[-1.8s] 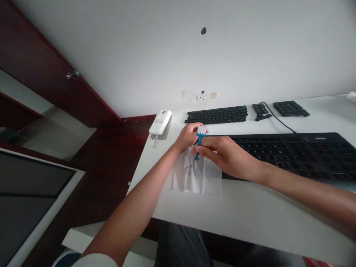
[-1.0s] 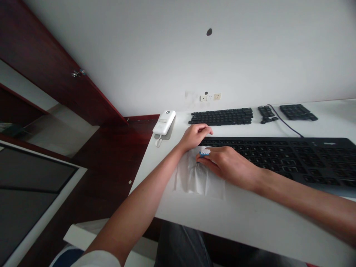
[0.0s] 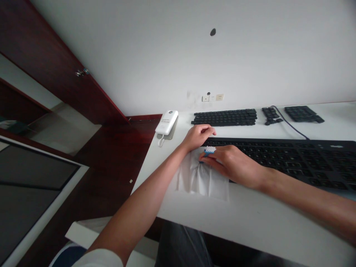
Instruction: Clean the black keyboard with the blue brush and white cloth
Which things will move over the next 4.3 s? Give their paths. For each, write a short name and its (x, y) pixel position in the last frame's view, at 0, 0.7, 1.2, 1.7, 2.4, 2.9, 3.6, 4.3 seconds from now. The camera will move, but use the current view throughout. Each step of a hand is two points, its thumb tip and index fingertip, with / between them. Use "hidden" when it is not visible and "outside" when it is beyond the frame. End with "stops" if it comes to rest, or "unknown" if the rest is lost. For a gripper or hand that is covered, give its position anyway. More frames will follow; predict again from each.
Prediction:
blue brush with white bristles: (209, 154) (209, 152) (211, 150) (214, 145) (211, 149) (211, 152) stops

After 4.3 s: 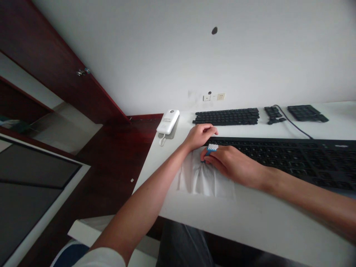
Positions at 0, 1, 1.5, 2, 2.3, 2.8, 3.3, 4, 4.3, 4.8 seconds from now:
blue brush with white bristles: (211, 151) (214, 144) (213, 148) (217, 141) (215, 144) (212, 149) (213, 149) (210, 151) stops
right hand: (206, 156)/(204, 163) (211, 153)/(207, 159) (211, 155)/(208, 161) (211, 149)/(211, 153) (209, 151)/(205, 158) (205, 156)/(202, 162) (206, 154)/(203, 159) (204, 157)/(201, 163) stops

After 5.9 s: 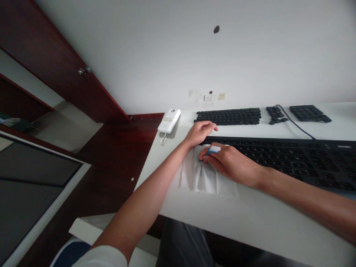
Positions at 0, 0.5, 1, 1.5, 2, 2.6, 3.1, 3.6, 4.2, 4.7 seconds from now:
blue brush with white bristles: (212, 152) (212, 152) (217, 143) (213, 152) (212, 149) (208, 168) (214, 150) (217, 143) (211, 151) (216, 160)
right hand: (206, 158)/(201, 162) (206, 157)/(202, 163) (209, 149)/(203, 154) (206, 154)/(201, 157) (206, 153)/(202, 157) (211, 162)/(201, 164) (207, 155)/(201, 156) (208, 148)/(202, 153) (215, 149)/(219, 157) (217, 162)/(217, 165)

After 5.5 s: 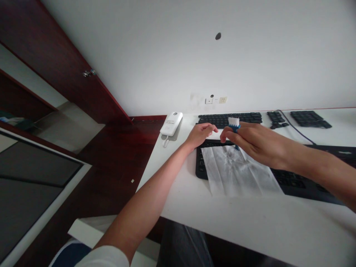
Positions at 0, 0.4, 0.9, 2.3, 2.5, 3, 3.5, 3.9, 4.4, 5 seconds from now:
blue brush with white bristles: (235, 129) (221, 143) (225, 151) (216, 154) (217, 155) (224, 147) (222, 148) (217, 150) (216, 150) (219, 150)
white cloth: (239, 171) (240, 174) (233, 169) stops
right hand: (226, 135)/(223, 143) (209, 149)/(209, 162) (213, 155)/(208, 163) (207, 157)/(207, 167) (208, 158)/(207, 167) (211, 151)/(207, 156) (211, 150)/(206, 156) (208, 152)/(204, 158) (208, 152)/(204, 160) (208, 155)/(206, 160)

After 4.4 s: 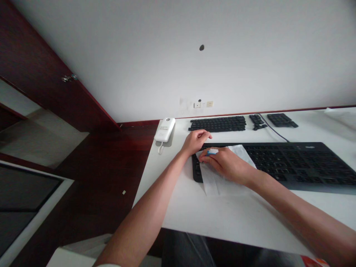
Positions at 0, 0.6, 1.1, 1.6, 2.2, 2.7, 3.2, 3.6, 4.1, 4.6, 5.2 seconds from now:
blue brush with white bristles: (211, 154) (214, 154) (203, 149) (208, 147) (211, 148) (210, 149) (205, 151) (206, 151) (202, 152) (201, 149) (200, 153)
white cloth: (226, 171) (226, 172) (230, 176) (228, 175) (229, 175) (227, 175) (225, 176) (225, 176) (223, 178) (219, 179) (219, 180)
right hand: (204, 157)/(201, 164) (204, 159)/(202, 164) (201, 161)/(201, 165) (204, 157)/(200, 162) (204, 159)/(201, 161) (203, 158)/(200, 163) (201, 159)/(198, 163) (200, 160)/(198, 165) (197, 159)/(200, 164) stops

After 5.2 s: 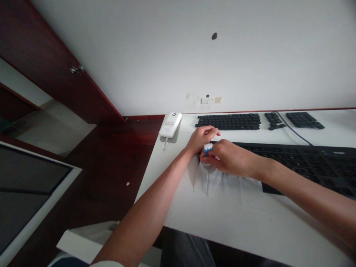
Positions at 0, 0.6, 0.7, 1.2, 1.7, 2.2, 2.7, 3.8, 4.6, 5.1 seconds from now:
blue brush with white bristles: (207, 151) (220, 140) (223, 137) (215, 145) (216, 143) (213, 144) (209, 145) (214, 141) (212, 148) (214, 145)
white cloth: (228, 182) (235, 181) (235, 178) (235, 183) stops
right hand: (203, 157)/(205, 164) (211, 153)/(210, 159) (211, 151)/(210, 156) (210, 155)/(207, 160) (209, 154)/(206, 160) (208, 155)/(206, 160) (208, 154)/(206, 160) (208, 152)/(213, 159) (211, 158)/(208, 163) (211, 157)/(207, 162)

